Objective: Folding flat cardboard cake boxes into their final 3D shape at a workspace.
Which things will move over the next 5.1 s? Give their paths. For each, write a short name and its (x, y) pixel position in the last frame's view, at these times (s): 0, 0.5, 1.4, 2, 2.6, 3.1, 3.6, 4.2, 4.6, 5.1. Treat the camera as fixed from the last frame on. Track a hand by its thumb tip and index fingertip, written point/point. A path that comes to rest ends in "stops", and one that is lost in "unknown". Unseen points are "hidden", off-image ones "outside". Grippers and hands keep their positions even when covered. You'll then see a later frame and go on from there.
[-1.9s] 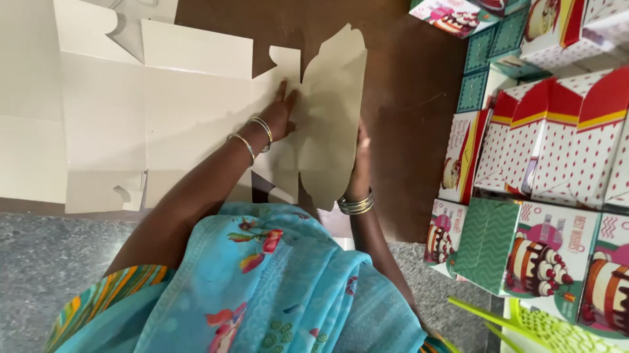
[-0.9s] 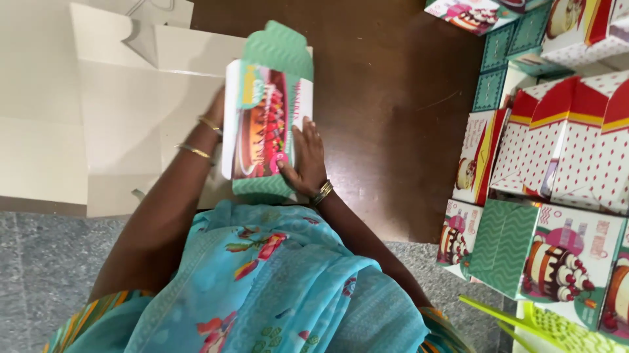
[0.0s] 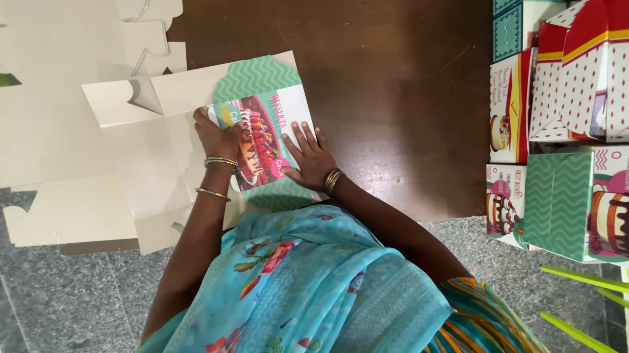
left hand: (240, 124)/(204, 107) (296, 142)/(291, 115) (295, 149)/(287, 122) (296, 150)/(287, 122) (297, 150)/(288, 122) stops
right hand: (283, 170)/(286, 135) (284, 172)/(288, 143) (293, 96)/(315, 79) (294, 109)/(313, 82) (307, 141)/(327, 118) (316, 172)/(331, 152) (323, 189)/(332, 171) (311, 181)/(327, 156) (309, 157)/(331, 136) (296, 103)/(320, 88)

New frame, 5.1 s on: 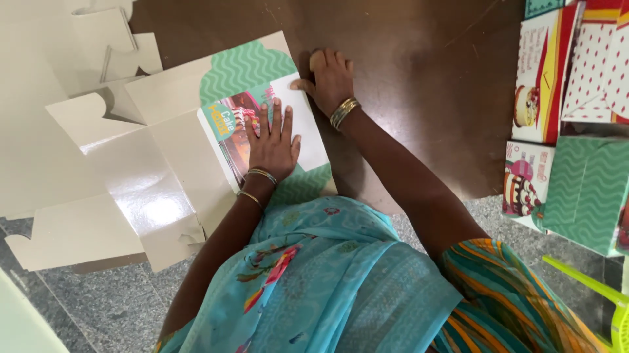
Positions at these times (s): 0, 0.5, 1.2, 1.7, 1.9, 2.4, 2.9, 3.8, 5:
green printed cardboard cake box blank: (199, 147) (199, 147) (200, 148) (212, 147) (203, 146) (264, 103) (248, 94) (222, 97) (206, 123)
left hand: (299, 139)/(287, 108) (299, 137)/(287, 107) (299, 135)/(288, 105) (280, 128)/(257, 104) (234, 141)/(200, 134) (278, 124)/(285, 98) (179, 184)/(191, 188) (291, 145)/(279, 113) (294, 151)/(293, 118)
right hand: (290, 87)/(316, 66) (297, 86)/(321, 63) (319, 146)/(340, 125) (327, 154)/(349, 144) (331, 145)/(345, 135) (339, 151)/(342, 147) (412, 119)/(407, 122) (386, 98)/(397, 100) (300, 134)/(306, 102)

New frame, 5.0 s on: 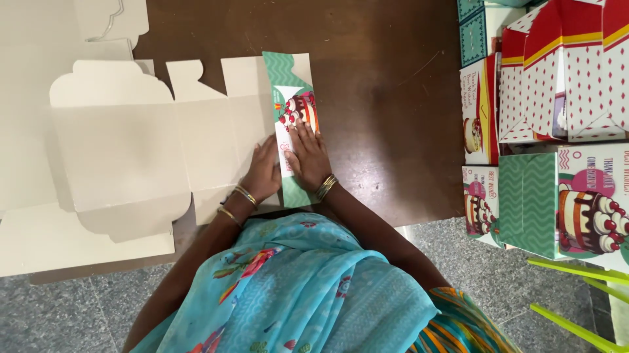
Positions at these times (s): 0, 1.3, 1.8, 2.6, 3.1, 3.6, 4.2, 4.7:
green printed cardboard cake box blank: (201, 142) (204, 144) (205, 147) (203, 137) (219, 133) (259, 122) (226, 130) (218, 133)
left hand: (281, 171)/(281, 141) (290, 183)/(279, 143) (292, 182)/(280, 143) (283, 169)/(263, 139) (252, 175)/(228, 143) (286, 157)/(263, 130) (256, 152)/(249, 140) (167, 153)/(199, 147)
right hand: (287, 153)/(293, 126) (294, 131)/(308, 101) (294, 138)/(306, 106) (284, 156)/(305, 124) (349, 136)/(352, 134) (378, 113)/(359, 109) (269, 129)/(282, 96) (245, 148)/(252, 114)

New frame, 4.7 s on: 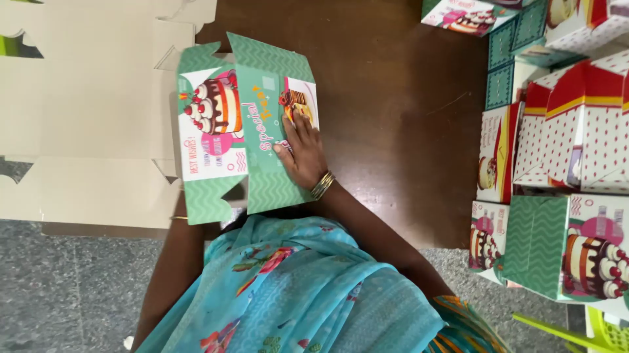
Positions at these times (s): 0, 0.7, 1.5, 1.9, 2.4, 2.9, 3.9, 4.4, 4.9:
green printed cardboard cake box blank: (254, 127) (247, 134) (245, 142) (245, 142) (249, 137) (292, 126) (327, 112) (238, 122) (206, 139)
left hand: (203, 136)/(231, 137) (194, 155)/(199, 149) (187, 163)/(196, 157) (189, 164)/(196, 160) (187, 153)/(194, 147) (301, 167)/(294, 127) (290, 170)/(278, 125) (281, 158)/(265, 123) (274, 162)/(263, 126)
right hand: (276, 145)/(288, 115) (284, 135)/(301, 107) (286, 130)/(302, 103) (288, 133)/(306, 104) (294, 146)/(314, 119) (376, 127)/(354, 122) (367, 128)/(342, 121) (316, 133)/(304, 113) (282, 137)/(285, 114)

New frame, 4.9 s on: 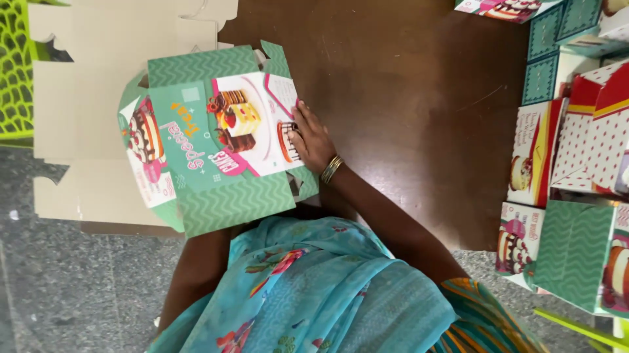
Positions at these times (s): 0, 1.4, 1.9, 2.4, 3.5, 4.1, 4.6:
green printed cardboard cake box blank: (216, 137) (208, 149) (208, 152) (212, 147) (326, 127) (331, 122) (358, 125)
left hand: (286, 158)/(274, 121) (246, 202)/(243, 166) (256, 201)/(256, 167) unknown
right hand: (292, 134)/(295, 109) (278, 131)/(288, 100) (281, 152)/(292, 121) (285, 159)/(297, 127) (486, 152)/(496, 145) (324, 142)/(331, 118) (321, 131)/(326, 105)

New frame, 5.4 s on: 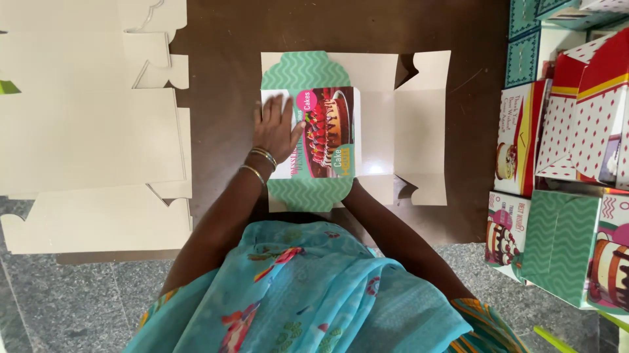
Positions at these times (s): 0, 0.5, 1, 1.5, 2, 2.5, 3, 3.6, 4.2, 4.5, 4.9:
green printed cardboard cake box blank: (352, 130) (351, 138) (354, 136) (359, 123) (339, 123) (351, 129) (353, 135) (351, 132) (354, 129) (359, 125) (360, 131)
left hand: (304, 124)/(288, 97) (303, 128)/(280, 96) (323, 122)/(285, 93) (344, 152)/(334, 102) (208, 147)/(192, 112) (232, 154)/(224, 125) (237, 127)/(230, 112) (252, 124)/(230, 99) (258, 124)/(238, 101) (236, 128)/(228, 97) (242, 154)/(238, 107)
right hand: (340, 157)/(344, 131) (353, 173)/(358, 148) (320, 151)/(328, 126) (313, 148)/(322, 122) (335, 141)/(336, 116) (284, 136)/(283, 107) (243, 131)/(247, 100) (256, 128)/(255, 103) (253, 135)/(245, 105) stops

